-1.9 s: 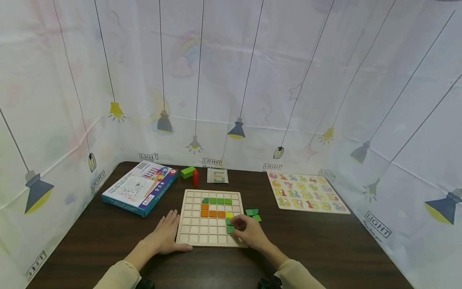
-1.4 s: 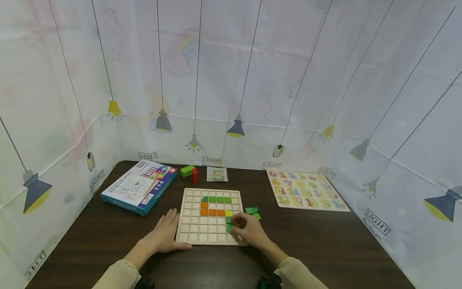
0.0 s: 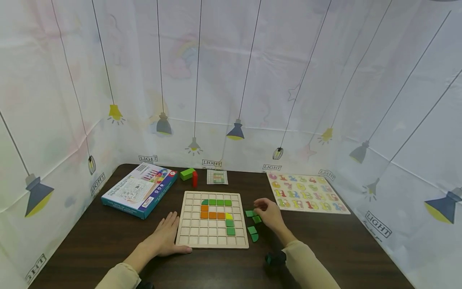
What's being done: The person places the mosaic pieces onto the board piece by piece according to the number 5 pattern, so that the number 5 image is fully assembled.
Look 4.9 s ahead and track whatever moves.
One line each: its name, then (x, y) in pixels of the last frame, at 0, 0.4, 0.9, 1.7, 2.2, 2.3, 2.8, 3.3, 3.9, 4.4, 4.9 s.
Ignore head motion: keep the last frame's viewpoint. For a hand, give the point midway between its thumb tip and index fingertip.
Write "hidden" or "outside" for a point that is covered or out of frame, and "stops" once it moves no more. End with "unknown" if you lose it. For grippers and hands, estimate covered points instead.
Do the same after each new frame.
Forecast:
green quarter-circle tile: (255, 213) (255, 213) (255, 213) (255, 213) (258, 213) (258, 213) (241, 222) (235, 235) (231, 239) stops
right hand: (262, 204) (266, 206) (263, 208) (260, 209) (263, 209) (262, 209) (247, 219) (240, 232) (237, 236) (237, 235) (241, 225)

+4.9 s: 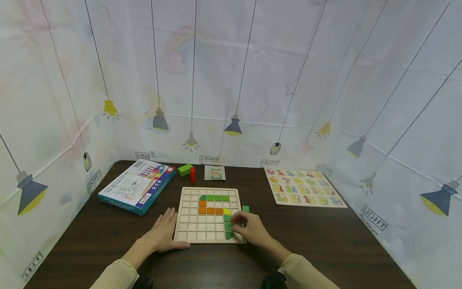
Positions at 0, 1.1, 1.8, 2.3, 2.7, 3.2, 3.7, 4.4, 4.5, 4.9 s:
green square tile: (245, 209) (245, 209) (245, 209) (246, 207) (247, 206) (236, 214) (227, 223) (220, 231) stops
right hand: (239, 221) (254, 203) (253, 204) (254, 203) (255, 202) (245, 210) (236, 219) (229, 226) stops

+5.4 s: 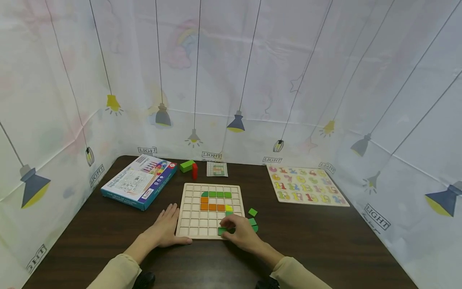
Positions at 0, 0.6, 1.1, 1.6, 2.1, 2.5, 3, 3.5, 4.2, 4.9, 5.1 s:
green square tile: (253, 222) (253, 222) (253, 222) (253, 222) (253, 222) (252, 222) (253, 220) (254, 218) (237, 218) (217, 226) (213, 228)
right hand: (229, 226) (244, 217) (257, 214) (263, 214) (262, 216) (261, 216) (261, 216) (263, 214) (247, 215) (226, 221) (223, 223)

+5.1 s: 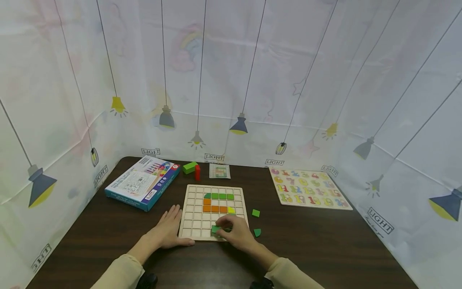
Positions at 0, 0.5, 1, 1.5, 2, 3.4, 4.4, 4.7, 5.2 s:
green quarter-circle tile: (258, 232) (258, 232) (258, 232) hidden hidden (254, 230) (250, 225) (242, 223) (227, 224)
right hand: (225, 224) (224, 226) (224, 226) (239, 221) (255, 221) (261, 226) (258, 221) (250, 219) (235, 219)

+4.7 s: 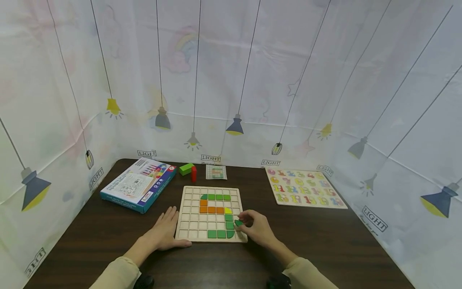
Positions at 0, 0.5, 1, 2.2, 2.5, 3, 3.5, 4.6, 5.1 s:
green quarter-circle tile: (239, 223) (224, 224) (209, 230) (203, 233) stops
right hand: (246, 219) (232, 220) (218, 224) (212, 227) (219, 220) (240, 206) (257, 202) (258, 208) (256, 206)

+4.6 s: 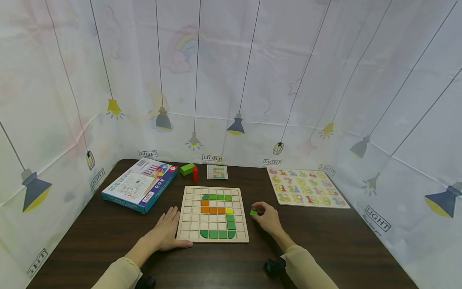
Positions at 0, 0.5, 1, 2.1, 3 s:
light green square tile: (253, 213) (252, 211) (237, 210) (206, 221) hidden
right hand: (260, 208) (258, 206) (244, 205) (214, 217) unknown

